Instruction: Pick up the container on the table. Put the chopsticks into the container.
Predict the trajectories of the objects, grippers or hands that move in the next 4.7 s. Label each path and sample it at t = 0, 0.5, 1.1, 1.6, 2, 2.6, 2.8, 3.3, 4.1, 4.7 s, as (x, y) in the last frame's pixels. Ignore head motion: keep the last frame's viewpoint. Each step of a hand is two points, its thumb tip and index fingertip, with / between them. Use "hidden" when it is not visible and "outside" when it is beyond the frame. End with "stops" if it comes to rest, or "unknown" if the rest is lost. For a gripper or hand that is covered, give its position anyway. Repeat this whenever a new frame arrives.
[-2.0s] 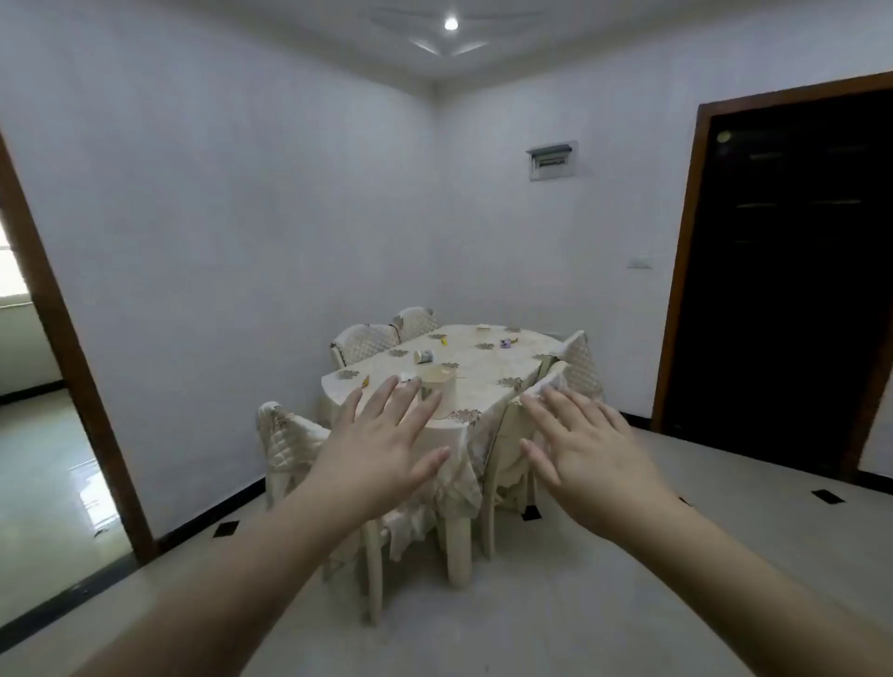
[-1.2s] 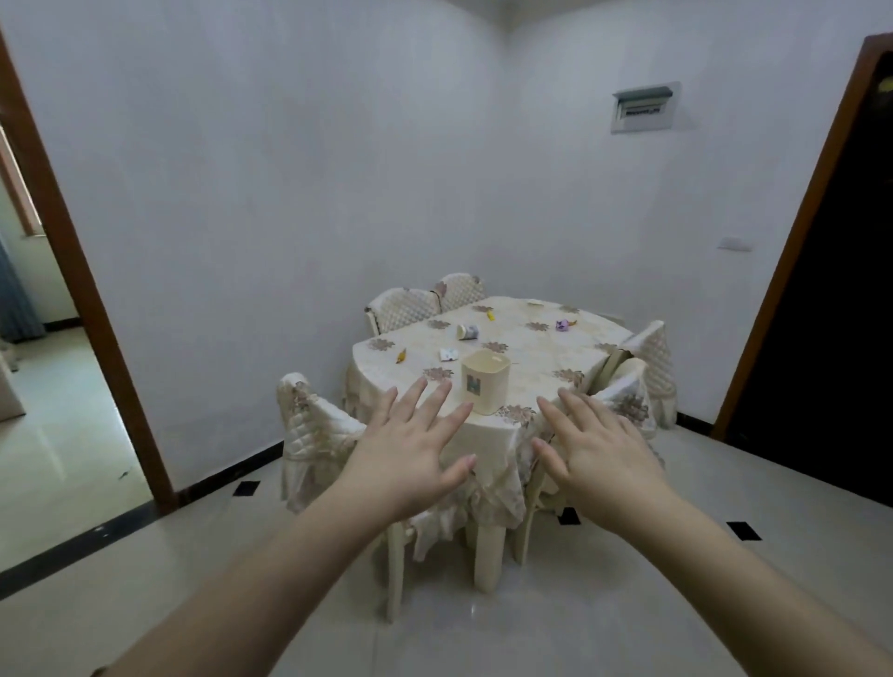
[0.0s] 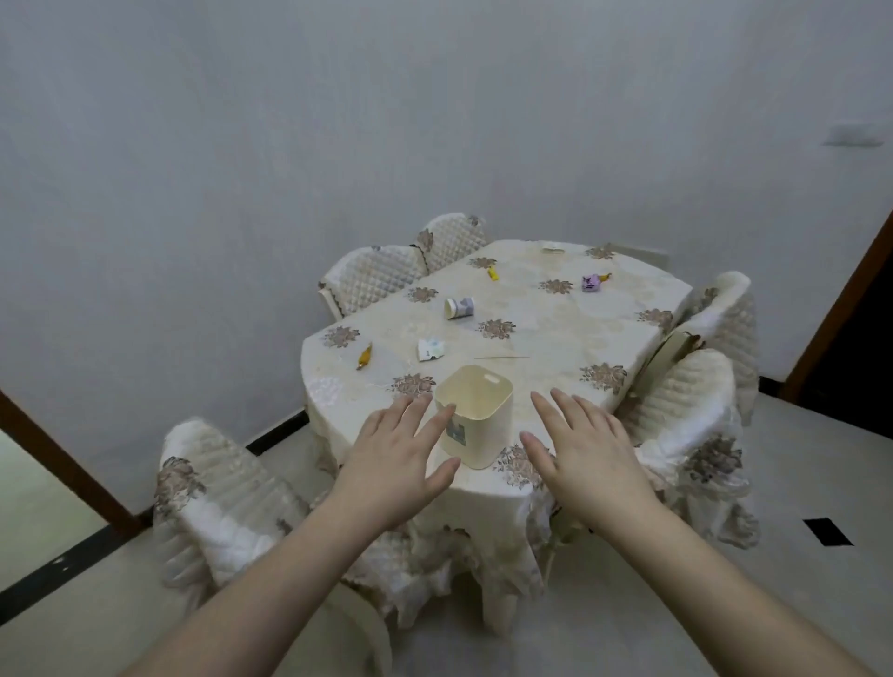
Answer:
cream plastic container: (476, 415) (476, 415) (476, 415) (480, 407) (500, 411) (512, 418) (494, 404) (453, 394) (465, 376) (462, 374)
left hand: (455, 453)/(448, 399) (445, 389)/(441, 356) (463, 392)/(454, 361) (458, 381)/(453, 384) (457, 373)/(455, 372) (493, 384)/(489, 386) (465, 372)/(459, 392) (423, 377)/(426, 378) (435, 369)/(439, 366) (439, 366)/(443, 362)
right hand: (525, 433)/(536, 387) (489, 376)/(500, 355) (489, 398)/(523, 385) (500, 398)/(510, 383) (524, 384)/(521, 372) (516, 368)/(504, 369) (504, 360)/(497, 356) (497, 357)/(498, 349) (513, 356)/(514, 350) (511, 357)/(504, 353)

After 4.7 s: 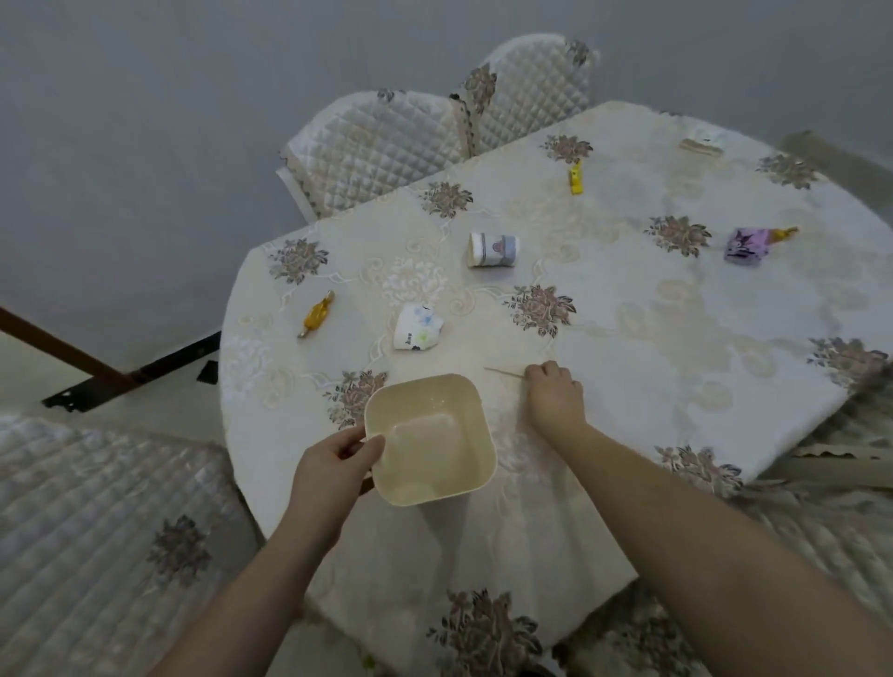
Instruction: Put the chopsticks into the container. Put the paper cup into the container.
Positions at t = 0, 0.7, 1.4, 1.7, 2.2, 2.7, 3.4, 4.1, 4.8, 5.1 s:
cream plastic container: (430, 440) (405, 447) (364, 453) (365, 449) (367, 438) (352, 408) (338, 406) (396, 425) (435, 544) outside
thin wooden chopstick: (522, 374) (512, 398) (381, 465) (360, 483) (364, 455) (352, 424) (338, 417) (390, 441) (430, 556) (457, 651)
flattened white floral paper cup: (417, 328) (417, 328) (417, 328) (417, 328) (417, 328) (417, 328) (412, 333) (501, 339) (443, 593) outside
left hand: (377, 440)/(386, 435) (353, 444)/(362, 439) (316, 445)/(326, 431) (318, 443)/(328, 425) (314, 434)/(321, 421) (294, 412)/(297, 401) (282, 415)/(283, 405) (343, 425)/(350, 411) (369, 512)/(383, 506) (410, 636)/(433, 605)
right hand: (541, 391)/(533, 375) (513, 397)/(502, 395) (371, 469)/(358, 472) (351, 481)/(343, 480) (431, 407)/(421, 412) (411, 348)/(412, 334) (397, 355)/(417, 309) (502, 352)/(491, 343) (454, 611)/(425, 592) outside

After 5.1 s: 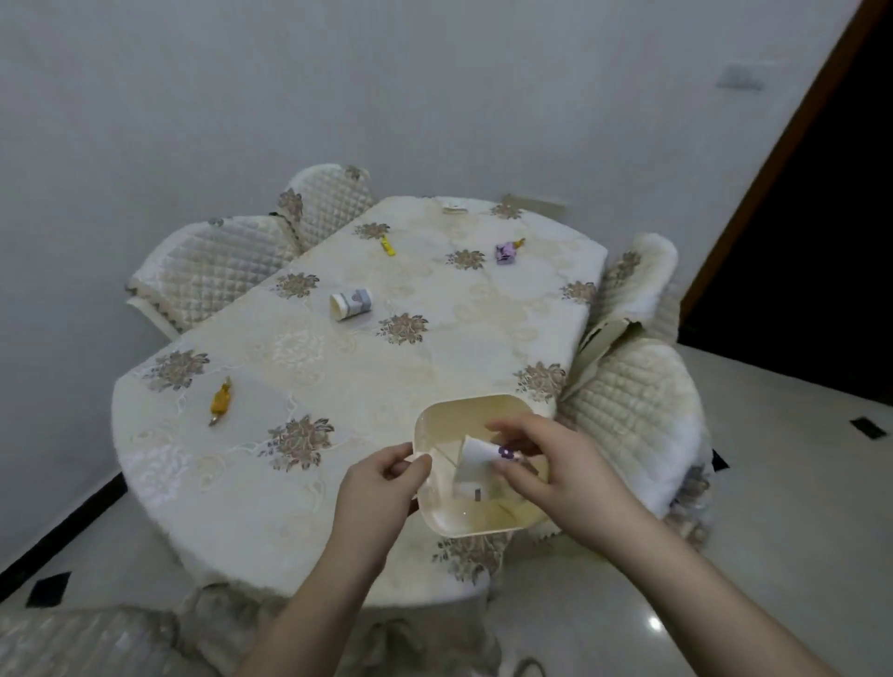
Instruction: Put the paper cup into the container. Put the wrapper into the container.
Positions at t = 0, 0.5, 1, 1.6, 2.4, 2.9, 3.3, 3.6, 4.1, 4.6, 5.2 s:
cream plastic container: (477, 465) (748, 532) outside (888, 408) outside (841, 265) (795, 229) (780, 206) (736, 178) (682, 162) (616, 156)
flattened white floral paper cup: (484, 469) (746, 564) outside (878, 429) outside (849, 279) (792, 238) (778, 213) (739, 185) (687, 169) (621, 162)
left hand: (422, 462)/(426, 446) (678, 502)/(698, 505) (860, 510)/(880, 515) (839, 377)/(843, 382) (877, 299)/(890, 300) (808, 255)/(822, 256) (768, 220)/(767, 221) (759, 195)/(753, 199) (713, 173)/(722, 169) (666, 158)/(667, 158) (605, 152)/(602, 156)
right hand: (496, 464)/(484, 430) outside outside outside outside (888, 275)/(892, 250) (835, 233)/(839, 211) (804, 217)/(804, 200) (765, 186)/(759, 173) (695, 175)/(686, 162) (631, 162)/(618, 153)

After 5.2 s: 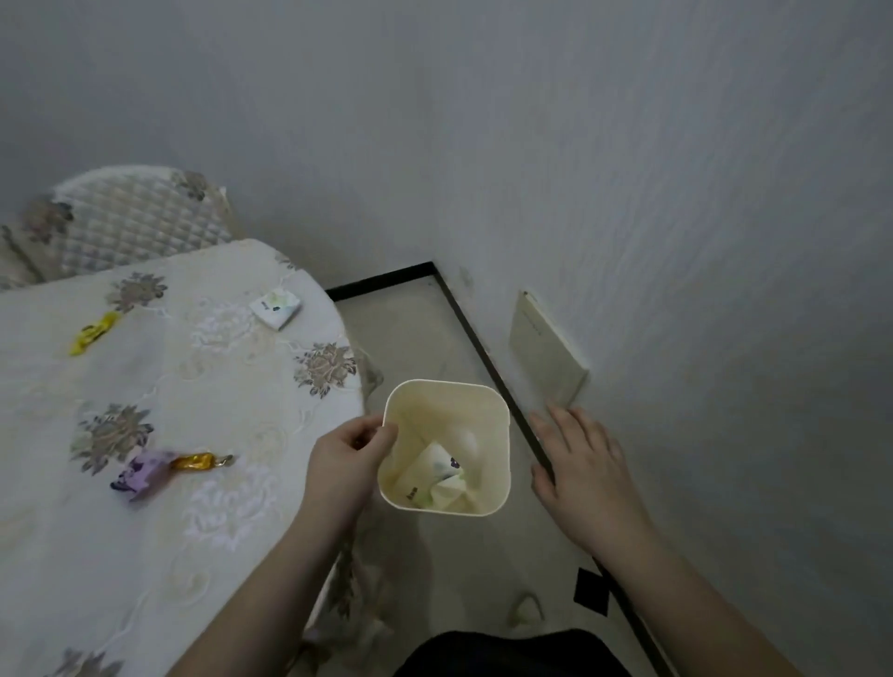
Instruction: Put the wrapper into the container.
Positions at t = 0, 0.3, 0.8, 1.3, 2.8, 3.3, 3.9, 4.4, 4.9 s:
cream plastic container: (445, 447) (406, 383) (243, 464) (163, 551) (167, 527) (160, 523) (155, 521) (169, 546) (161, 530)
thin wooden chopstick: hidden hidden hidden hidden (142, 566) (137, 563) (131, 559) (142, 589) (131, 562)
flattened white floral paper cup: (431, 477) (409, 411) (279, 474) (192, 567) (196, 535) (191, 534) (176, 534) (190, 560) (181, 538)
purple wrapper: (142, 473) (142, 473) (142, 473) (142, 473) (98, 439) (145, 487) (207, 512) (219, 534) (213, 516)
orange candy wrapper: (199, 461) (199, 461) (199, 461) (199, 461) (199, 461) (194, 461) (188, 461) (179, 464) (101, 492)
left hand: (394, 427)/(403, 423) (350, 388)/(364, 376) (188, 526)/(204, 502) (104, 614)/(105, 605) (132, 593)/(121, 596) (120, 580)/(118, 588) (119, 578)/(114, 585) (140, 617)/(129, 618) (120, 571)/(121, 589)
right hand: (535, 468)/(536, 416) (493, 386)/(480, 346) (359, 368)/(323, 345) (241, 442)/(200, 429) (101, 449)/(76, 446) (137, 481)/(88, 482) (175, 464)/(160, 453) (182, 467)/(170, 459) (127, 494)/(76, 497)

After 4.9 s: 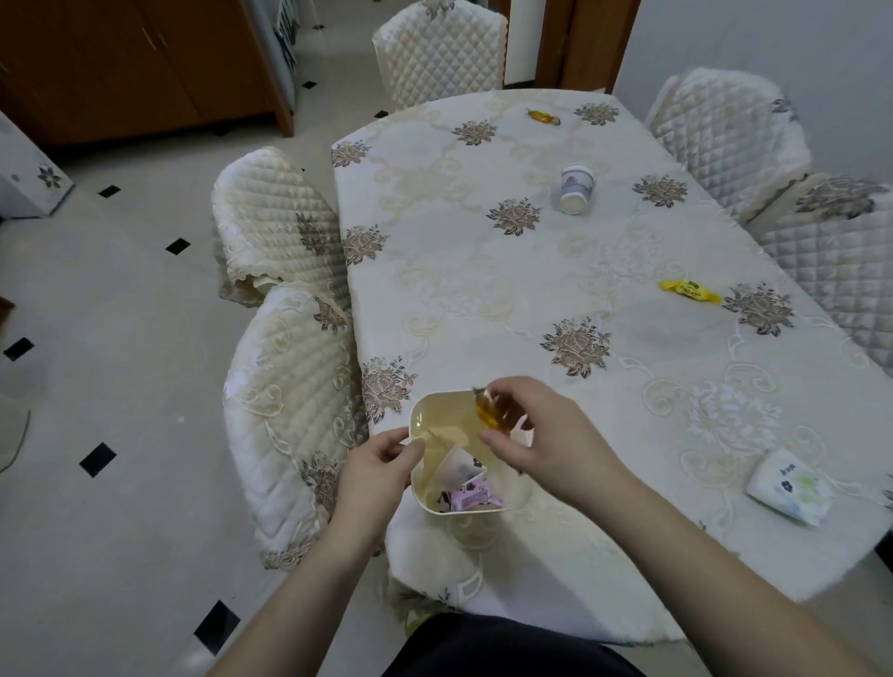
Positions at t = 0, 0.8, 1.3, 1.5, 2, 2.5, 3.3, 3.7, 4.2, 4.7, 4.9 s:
cream plastic container: (463, 452) (499, 451) (586, 458) (615, 468) (631, 481) (700, 513) (789, 515) (754, 456) (732, 440) (758, 481) (761, 501)
thin wooden chopstick: (438, 437) (463, 443) hidden hidden hidden hidden hidden hidden hidden hidden hidden
flattened white floral paper cup: (455, 472) (491, 463) (582, 470) (611, 478) (627, 494) (694, 523) (800, 532) (759, 466) (737, 449) (771, 491) (779, 512)
purple wrapper: (473, 497) (504, 501) (603, 512) (633, 524) (643, 542) (709, 574) (856, 582) (801, 508) (776, 483) (804, 511) (812, 529)
orange candy wrapper: (488, 409) (480, 490) (569, 498) (595, 508) (603, 518) (666, 545) (787, 564) (748, 496) (733, 480) (771, 523) (779, 540)
left hand: (426, 439)/(424, 429) (446, 437)/(447, 425) (533, 441)/(536, 432) (563, 446)/(568, 439) (579, 448)/(589, 442) (649, 468)/(657, 464) (732, 489)/(759, 497) (698, 438)/(706, 432) (683, 436)/(689, 429) (732, 507)/(740, 497) (727, 531)/(755, 524)
right hand: (482, 437)/(480, 398) (565, 436)/(562, 404) (685, 460)/(686, 428) (709, 478)/(717, 439) (766, 520)/(794, 474) (848, 582)/(880, 532) outside (843, 513)/(843, 456) (812, 490)/(788, 429) (842, 513)/(777, 444) (837, 520)/(768, 447)

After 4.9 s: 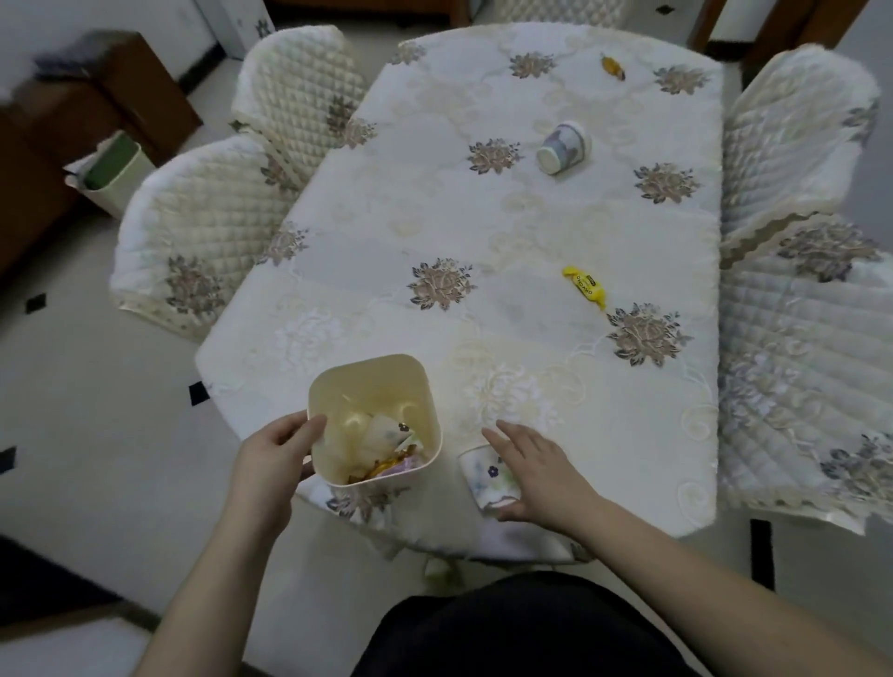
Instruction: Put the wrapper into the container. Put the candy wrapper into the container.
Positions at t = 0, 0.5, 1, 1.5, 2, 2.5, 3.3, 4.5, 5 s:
cream plastic container: (374, 422) (359, 421) (389, 414) (423, 426) (426, 431) (433, 422) (564, 466) outside outside
thin wooden chopstick: hidden hidden (370, 400) hidden hidden hidden hidden outside outside
flattened white floral paper cup: (384, 438) (365, 432) (385, 423) hidden hidden hidden hidden outside outside
purple wrapper: (399, 466) (377, 467) (394, 463) (424, 478) (422, 484) (425, 477) (539, 518) outside outside
orange candy wrapper: (382, 465) (362, 461) (376, 453) (406, 467) (387, 476) (394, 464) (507, 490) outside outside
flattened white floral paper cup: (490, 476) (486, 477) (515, 392) (431, 412) (413, 441) (418, 432) (544, 470) outside outside
left hand: (321, 417)/(331, 419) (306, 420)/(311, 413) (337, 407)/(340, 395) (381, 410)/(382, 397) (372, 415)/(370, 402) (377, 402)/(382, 388) (512, 422)/(520, 413) outside outside
right hand: (491, 512)/(487, 427) (488, 513)/(481, 440) (492, 429)/(519, 349) (439, 466)/(432, 373) (464, 426)/(473, 361) (512, 429)/(529, 375) (688, 532)/(733, 473) outside outside

